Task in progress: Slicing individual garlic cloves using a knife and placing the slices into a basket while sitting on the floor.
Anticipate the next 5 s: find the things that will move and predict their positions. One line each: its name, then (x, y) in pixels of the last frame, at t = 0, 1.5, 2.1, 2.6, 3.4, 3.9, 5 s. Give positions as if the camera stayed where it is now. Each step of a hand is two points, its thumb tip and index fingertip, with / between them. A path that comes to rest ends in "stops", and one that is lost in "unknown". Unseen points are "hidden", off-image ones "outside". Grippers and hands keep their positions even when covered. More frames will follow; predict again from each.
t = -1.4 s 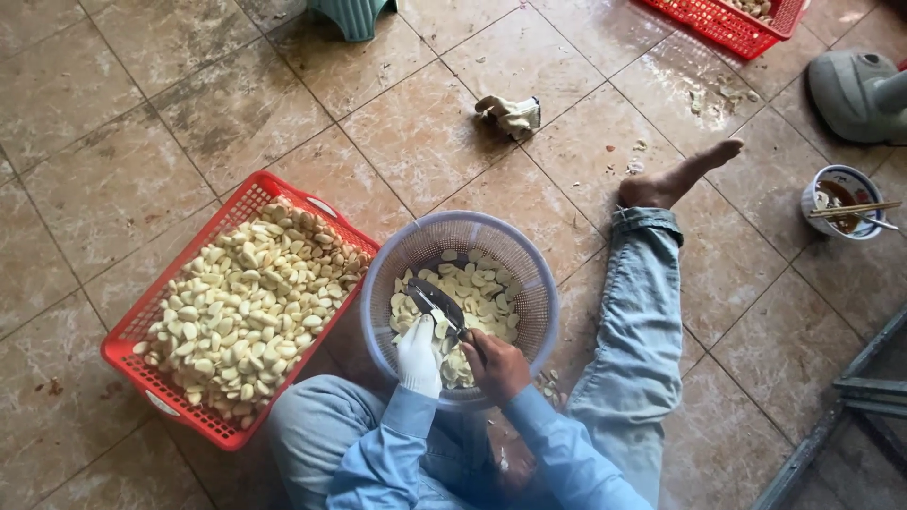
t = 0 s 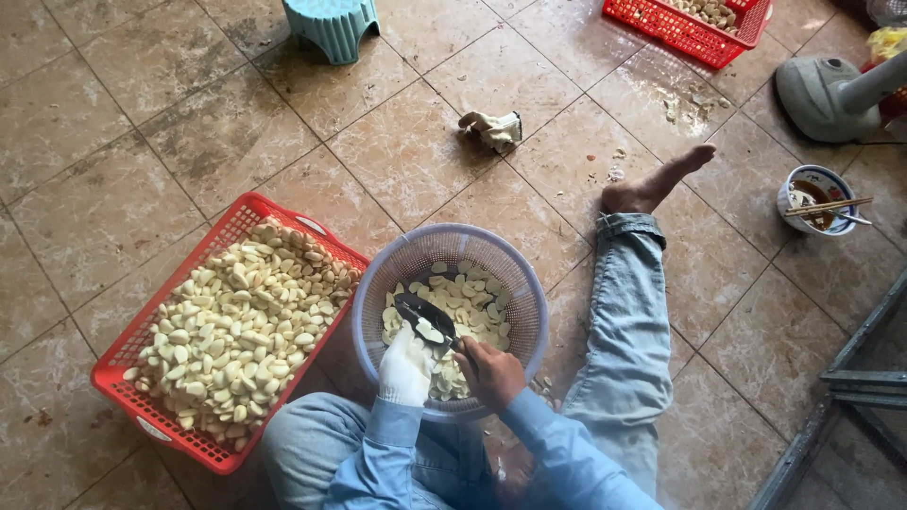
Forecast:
wide dark-bladed slicing knife: (432, 320) (483, 314) (479, 313) (450, 324) (442, 325) stops
peeled garlic clove: hidden hidden hidden (413, 365) (419, 346) (420, 342) (421, 337)
left hand: (409, 314)/(416, 326) (396, 354)/(388, 334) (238, 383)/(234, 385) (421, 375)/(410, 352) (384, 331)/(416, 325) (374, 328)/(411, 318) (362, 313)/(418, 313)
right hand: (457, 357)/(460, 340) (506, 352)/(511, 332) (506, 352)/(511, 331) (457, 361)/(461, 344) (467, 368)/(470, 347) (455, 363)/(457, 349) (463, 358)/(465, 341)

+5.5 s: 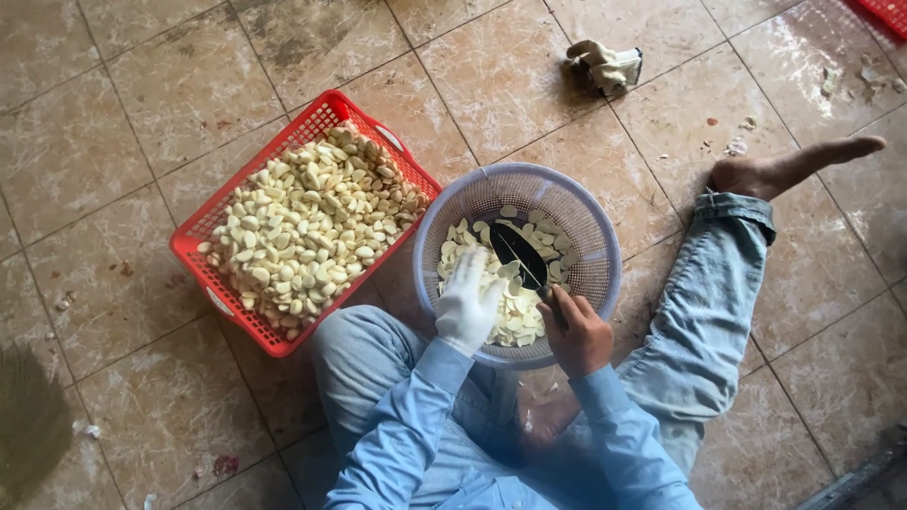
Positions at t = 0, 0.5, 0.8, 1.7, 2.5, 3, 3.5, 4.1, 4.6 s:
wide dark-bladed slicing knife: (524, 264) (533, 266) (543, 266) (543, 249) (521, 256) (509, 288) (517, 275) (513, 277) (521, 280)
peeled garlic clove: hidden hidden hidden (439, 278) (518, 301) (497, 284) (506, 278) (504, 282) (508, 285)
left hand: (505, 283)/(492, 251) (409, 290)/(402, 284) (295, 275)/(283, 281) (436, 279)/(433, 262) (516, 309)/(527, 291) (464, 265)/(483, 271) (472, 247)/(491, 258) (477, 244)/(503, 253) (473, 251)/(511, 252)
right hand: (540, 304)/(553, 288) (552, 308)/(564, 289) (559, 309)/(571, 291) (543, 303)/(549, 283) (532, 316)/(543, 290) (536, 325)/(543, 305) (536, 314)/(542, 299) (535, 317)/(538, 305) (543, 323)/(548, 308)

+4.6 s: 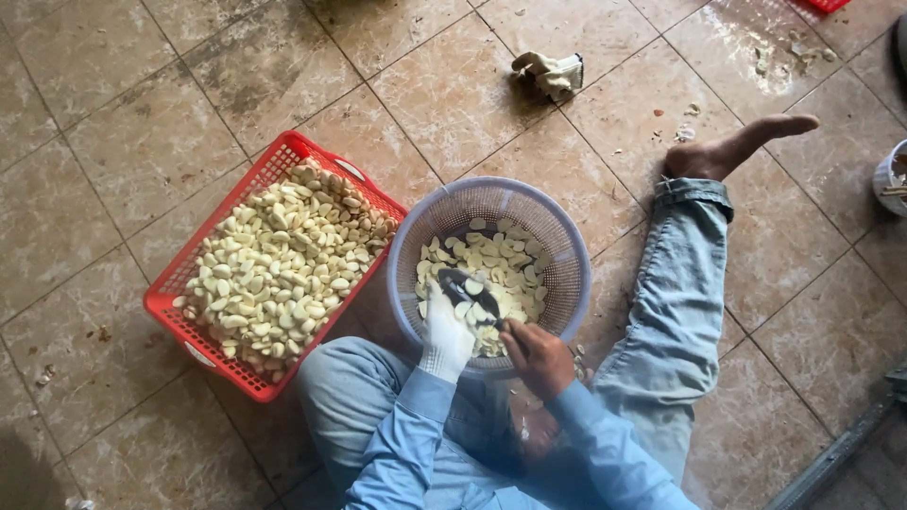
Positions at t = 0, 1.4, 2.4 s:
wide dark-bladed slicing knife: (475, 297) (491, 286) (505, 290)
left hand: (423, 276)/(461, 272) (474, 302)/(458, 271) (447, 353)/(448, 341)
right hand: (502, 335)/(504, 321) (514, 321)/(520, 304) (530, 329)/(538, 309)

